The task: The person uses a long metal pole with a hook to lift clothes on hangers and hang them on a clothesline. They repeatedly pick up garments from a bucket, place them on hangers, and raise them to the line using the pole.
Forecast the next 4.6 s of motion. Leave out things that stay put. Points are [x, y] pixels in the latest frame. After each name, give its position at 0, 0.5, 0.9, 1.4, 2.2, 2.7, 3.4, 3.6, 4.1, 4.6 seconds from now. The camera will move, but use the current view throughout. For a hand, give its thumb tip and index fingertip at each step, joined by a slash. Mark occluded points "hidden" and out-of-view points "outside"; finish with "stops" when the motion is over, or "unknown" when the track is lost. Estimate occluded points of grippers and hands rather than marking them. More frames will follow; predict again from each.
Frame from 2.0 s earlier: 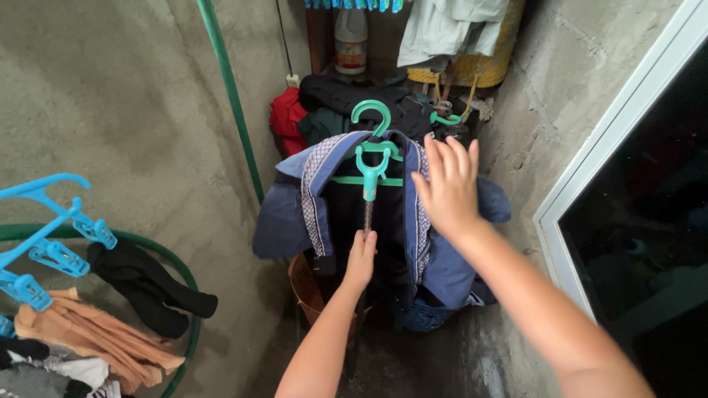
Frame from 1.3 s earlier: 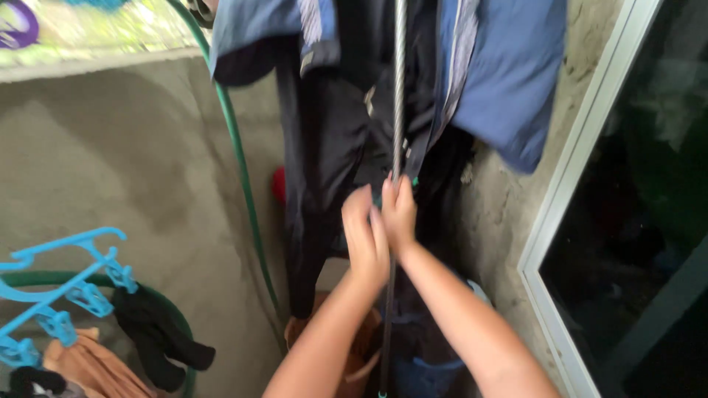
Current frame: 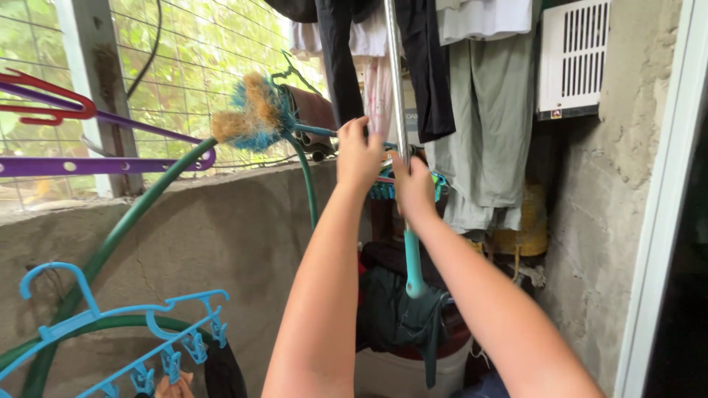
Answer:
metal pole with teal hook: [398, 99] [393, 85] [390, 94] [365, 275] [412, 382] [417, 369] [412, 367] [406, 375] [392, 385] outside
blue jacket and black pants on green hanger: [387, 39] [342, 28] [335, 40] hidden hidden hidden hidden hidden hidden hidden
black shirt on black hanger: [393, 260] [393, 260] [393, 260] [393, 260] [393, 260] [393, 260] [422, 262] [424, 241] [472, 233] [451, 280]
left hand: [375, 134]/[365, 117] [341, 152]/[343, 149] [369, 153]/[371, 154] [364, 186]/[366, 188] [420, 316]/[419, 318] [424, 322]/[422, 329] [419, 325]/[419, 330] [412, 324]/[411, 330] [397, 332]/[396, 339] [411, 345]/[409, 349]
right hand: [394, 155]/[397, 172] [391, 121]/[400, 145] [391, 135]/[397, 156] [377, 391]/outside [403, 389]/[404, 379] [482, 284]/[483, 286] [471, 273]/[479, 266] [470, 243]/[475, 243] [491, 202]/[506, 211] unknown

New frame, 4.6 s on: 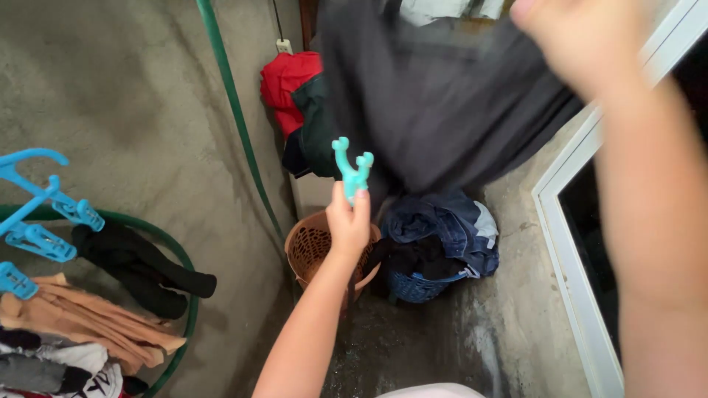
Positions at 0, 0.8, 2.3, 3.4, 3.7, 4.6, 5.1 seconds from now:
metal pole with teal hook: [351, 249] [368, 241] outside outside outside [302, 66] [383, 174]
black shirt on black hanger: [418, 101] [371, 210] outside hidden hidden hidden hidden
left hand: [362, 188]/[360, 191] [386, 182]/[380, 184] [415, 180]/[405, 159] outside outside outside [387, 236]/[384, 233]

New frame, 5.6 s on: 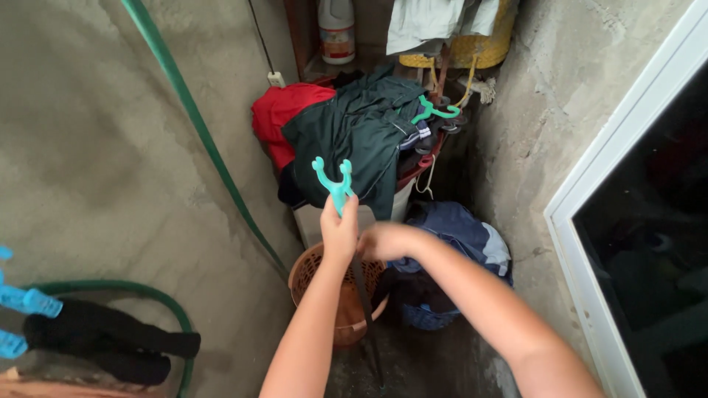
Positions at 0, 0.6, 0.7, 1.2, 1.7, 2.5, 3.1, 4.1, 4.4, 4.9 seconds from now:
metal pole with teal hook: [357, 271] [362, 254] [361, 253] [364, 271] [387, 286] [398, 287] [392, 165] outside outside hidden
dark green shorts on green hanger: [356, 138] [348, 132] [345, 133] [403, 127] [492, 194] [417, 282] [386, 8] hidden hidden hidden
left hand: [351, 195]/[354, 195] [367, 200]/[367, 200] [366, 200]/[367, 201] [370, 205]/[368, 203] [402, 212]/[406, 211] [411, 216]/[415, 226] [399, 116]/[386, 115] outside outside outside
right hand: [362, 245]/[362, 242] [392, 127]/[406, 130] [389, 130]/[405, 131] [464, 93]/[473, 87] [542, 116]/[555, 113] [451, 198]/[459, 189] [372, 264]/[383, 230] [151, 148]/[148, 63] outside outside

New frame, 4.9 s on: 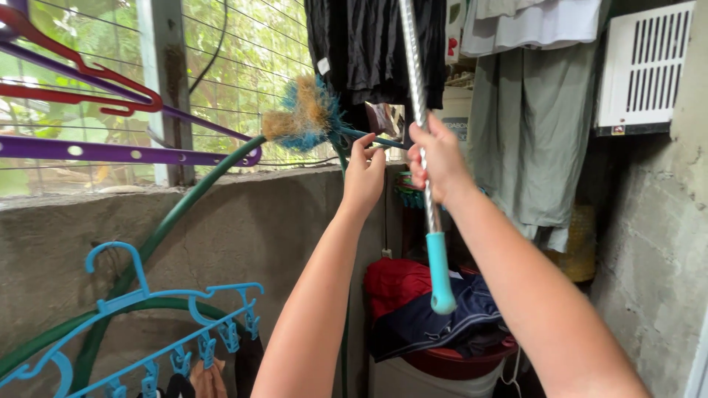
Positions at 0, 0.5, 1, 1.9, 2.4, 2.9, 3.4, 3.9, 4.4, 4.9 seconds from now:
metal pole with teal hook: [419, 111] [402, 267] [474, 371] [452, 383] [439, 389] [438, 393] outside outside outside [491, 250]
navy pants on black hanger: [437, 321] [437, 321] [437, 321] [468, 291] [459, 293] [504, 250] [480, 351] [475, 368] [493, 351] [491, 149]
left hand: [380, 148]/[374, 135] [402, 177]/[405, 182] outside [459, 349]/[459, 352] [445, 351]/[444, 354] [448, 354]/[446, 355] [487, 376]/[490, 377] [486, 376]/[489, 385] outside [478, 266]/[472, 248]
right hand: [412, 127]/[409, 113] [406, 378]/[400, 366] [467, 310]/[466, 317] [520, 309]/[518, 309] [502, 296]/[516, 297] [543, 225]/[550, 226] [507, 330]/[507, 325] [511, 332]/[510, 326] [504, 346]/[519, 319] [476, 366]/[474, 356]

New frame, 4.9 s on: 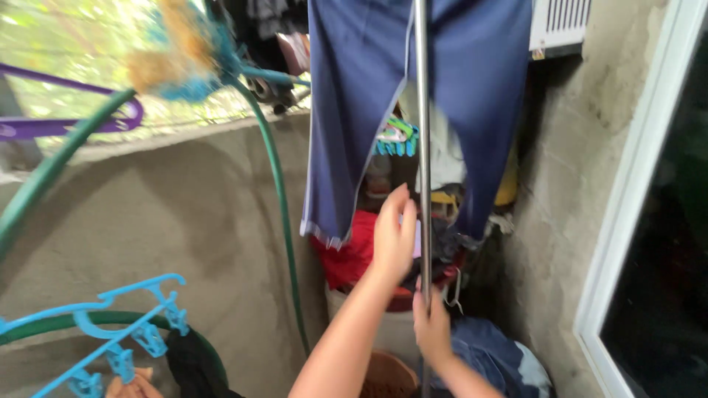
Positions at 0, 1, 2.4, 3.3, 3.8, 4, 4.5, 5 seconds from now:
metal pole with teal hook: [425, 188] [314, 24] [413, 333] [404, 319] [396, 328] [393, 335] [407, 357] [415, 362]
red, white and black shirt on hanger: [356, 245] [356, 245] [356, 245] [391, 217] [398, 202] [406, 192] [442, 275] [398, 277]
left hand: [412, 207]/[405, 190] [316, 29]/[291, 4] [404, 348]/[411, 337] [408, 283]/[407, 287] [402, 282]/[400, 288] [397, 287]/[395, 292] [417, 307]/[419, 310] [421, 293]/[432, 311]
right hand: [418, 299]/[415, 291] [321, 109]/[315, 107] [403, 317]/[402, 315] [451, 244]/[452, 246] [467, 210]/[473, 210] [487, 174]/[501, 189] [501, 221]/[510, 225] [480, 274]/[486, 268]

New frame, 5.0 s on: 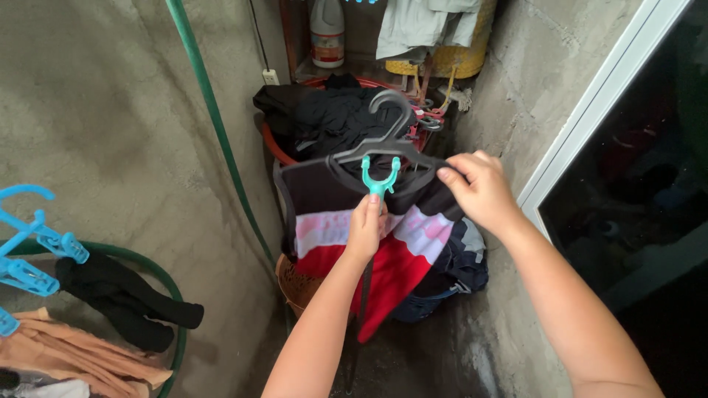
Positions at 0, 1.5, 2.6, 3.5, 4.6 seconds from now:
metal pole with teal hook: [367, 265] [455, 51] outside [366, 118] [342, 242]
red, white and black shirt on hanger: [376, 238] outside hidden hidden hidden
left hand: [373, 195]/[385, 213] [430, 201]/[424, 176] outside [391, 37]/[383, 58] [346, 194]/[345, 208]
right hand: [441, 173]/[448, 166] [437, 93]/[460, 61] outside [364, 287]/[351, 261] [387, 164]/[385, 163]

